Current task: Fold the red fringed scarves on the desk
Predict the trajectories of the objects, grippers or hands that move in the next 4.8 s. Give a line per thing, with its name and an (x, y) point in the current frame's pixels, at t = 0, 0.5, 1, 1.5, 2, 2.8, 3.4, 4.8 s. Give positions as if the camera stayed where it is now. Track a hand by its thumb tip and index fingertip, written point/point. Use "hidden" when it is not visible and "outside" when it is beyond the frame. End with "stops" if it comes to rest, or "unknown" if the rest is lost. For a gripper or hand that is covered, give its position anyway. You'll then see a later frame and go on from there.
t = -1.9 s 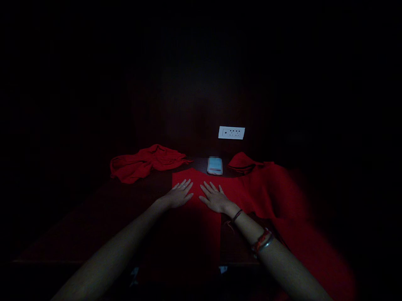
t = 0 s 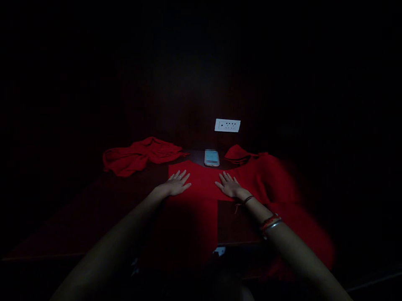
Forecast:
long red fringed scarf: (198, 194) (196, 195) (195, 194) (197, 195) (199, 194) (203, 190) (210, 190) (308, 183)
right hand: (214, 182)/(219, 175) (212, 177)/(216, 175) (208, 174)/(210, 172) (212, 173)/(214, 171) unknown

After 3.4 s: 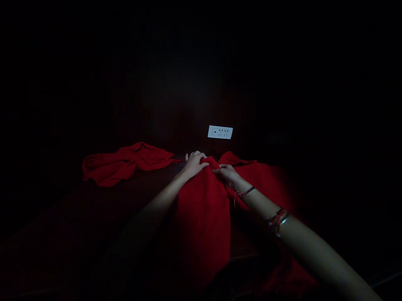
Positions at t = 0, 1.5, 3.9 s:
long red fringed scarf: (206, 201) (299, 191) (171, 161)
left hand: (207, 164)/(206, 161) (255, 154)/(256, 154) (97, 78)/(86, 76)
right hand: (211, 171)/(214, 169) (318, 134)/(316, 128) (214, 140)/(214, 135)

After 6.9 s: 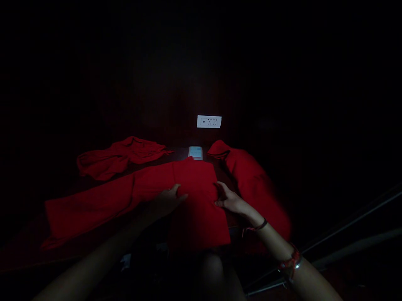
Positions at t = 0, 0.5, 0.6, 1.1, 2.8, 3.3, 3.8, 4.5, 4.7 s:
long red fringed scarf: (182, 184) (179, 187) (179, 185) (182, 193) (176, 180) stops
left hand: (185, 194)/(181, 185) (191, 205)/(194, 193) (190, 196)/(194, 187) (183, 217)/(181, 198) (87, 155)/(78, 158) (154, 157)/(157, 157) (151, 163)/(151, 162) (68, 117)/(77, 119) (165, 147)/(161, 149)
right hand: (215, 203)/(217, 183) (221, 197)/(224, 178) (226, 194)/(229, 172) (230, 212)/(225, 196) unknown

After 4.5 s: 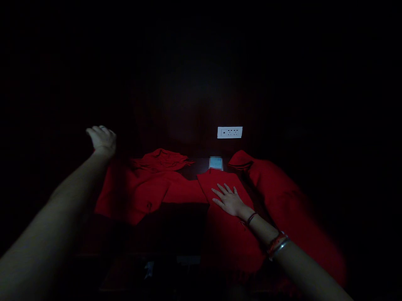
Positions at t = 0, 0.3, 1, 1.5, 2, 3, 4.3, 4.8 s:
long red fringed scarf: (195, 192) (197, 191) (208, 190) (208, 191) (213, 193) (215, 191) (207, 192) (205, 195)
left hand: (117, 134)/(123, 136) (187, 158)/(184, 160) (203, 176)/(201, 170) (200, 177)/(203, 171) (206, 178)/(203, 168) (218, 186)/(216, 171) (158, 190)/(163, 188) (185, 191)/(183, 184)

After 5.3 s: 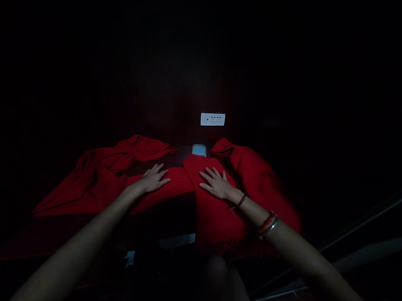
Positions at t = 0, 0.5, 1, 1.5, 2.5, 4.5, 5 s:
long red fringed scarf: (188, 181) (188, 181) (188, 181) (189, 182) (190, 182) (168, 185) (220, 177)
left hand: (169, 179)/(167, 171) (188, 173)/(183, 163) (191, 175)/(181, 167) (185, 178)/(180, 172) (194, 186)/(187, 169) (164, 143)/(165, 136) (181, 162)/(182, 159)
right hand: (200, 185)/(200, 172) (200, 189)/(199, 178) (194, 179)/(194, 171) (195, 163)/(193, 160) (193, 173)/(193, 163) (187, 147)/(182, 145) unknown

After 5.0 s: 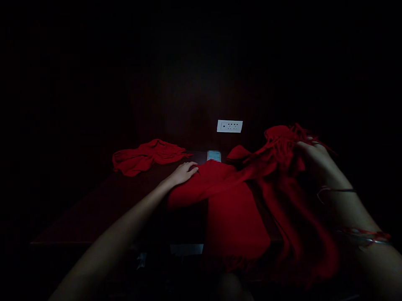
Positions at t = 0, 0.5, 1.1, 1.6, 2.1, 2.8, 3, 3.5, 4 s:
long red fringed scarf: (239, 186) (231, 194) (230, 191) (228, 193) (228, 191) (232, 189) (228, 192) (231, 195) (232, 194)
left hand: (197, 167)/(198, 165) (205, 181)/(207, 172) (195, 184)/(196, 170) (193, 178)/(195, 169) (192, 174)/(194, 168) (194, 178)/(195, 168) (196, 178)/(195, 168) (195, 178)/(195, 169) (193, 174)/(193, 168)

